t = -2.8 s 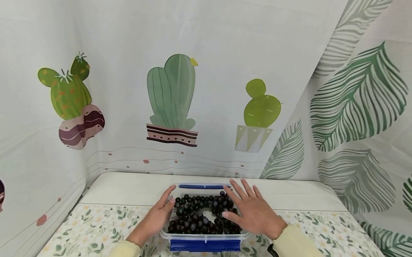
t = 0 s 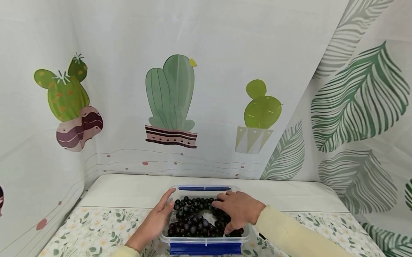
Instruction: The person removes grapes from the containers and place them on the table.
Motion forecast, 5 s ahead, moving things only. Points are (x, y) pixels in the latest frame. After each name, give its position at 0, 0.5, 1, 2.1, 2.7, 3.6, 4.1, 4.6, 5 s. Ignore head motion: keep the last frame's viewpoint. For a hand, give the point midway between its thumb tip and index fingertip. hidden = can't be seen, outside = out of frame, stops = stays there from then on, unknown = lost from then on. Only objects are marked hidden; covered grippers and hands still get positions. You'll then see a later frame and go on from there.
right hand: (220, 221) (219, 219) (218, 220) (215, 213) (215, 214) (215, 216) (216, 218) (218, 215) (219, 215)

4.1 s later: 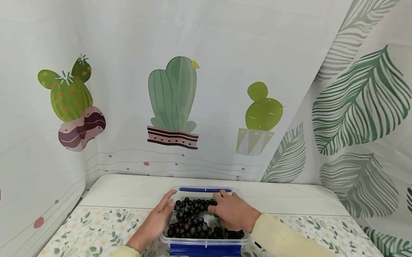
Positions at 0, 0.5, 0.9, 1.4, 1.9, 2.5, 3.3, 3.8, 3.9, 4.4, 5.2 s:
bunch of dark purple grapes: (229, 220) (230, 220) (229, 220) (229, 220) (227, 219) (226, 216) (227, 204) (231, 199) (231, 197) (233, 192) (238, 187)
right hand: (216, 219) (219, 217) (219, 216) (220, 212) (221, 210) (221, 208) (227, 194) (231, 186) (231, 185) (233, 178) (238, 172)

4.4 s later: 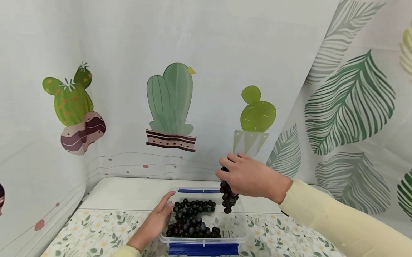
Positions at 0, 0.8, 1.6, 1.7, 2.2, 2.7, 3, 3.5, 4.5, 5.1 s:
bunch of dark purple grapes: (229, 191) (234, 186) (245, 179) (247, 179) (255, 178) (263, 176) (268, 175) (276, 177) (288, 181) (295, 183)
right hand: (228, 178) (234, 171) (245, 165) (248, 164) (257, 162) (265, 162) (270, 162) (277, 163) (286, 169) (294, 171)

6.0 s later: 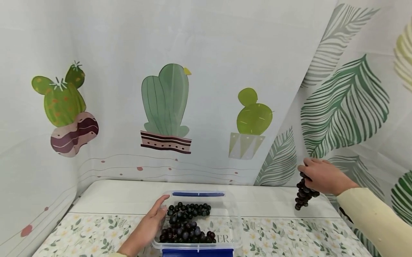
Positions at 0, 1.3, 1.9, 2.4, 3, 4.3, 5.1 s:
bunch of dark purple grapes: (306, 190) (304, 199) (297, 202) (291, 203) (286, 203) (283, 207) (282, 206)
right hand: (306, 178) (301, 190) (293, 194) (287, 197) (280, 200) (268, 207) (263, 210)

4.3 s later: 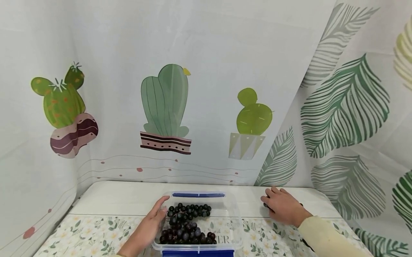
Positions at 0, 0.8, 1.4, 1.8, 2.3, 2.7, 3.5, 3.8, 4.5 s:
right hand: (268, 207) (264, 211) (260, 214) (259, 215) (256, 214) (253, 213) (247, 209) (247, 207) (243, 205)

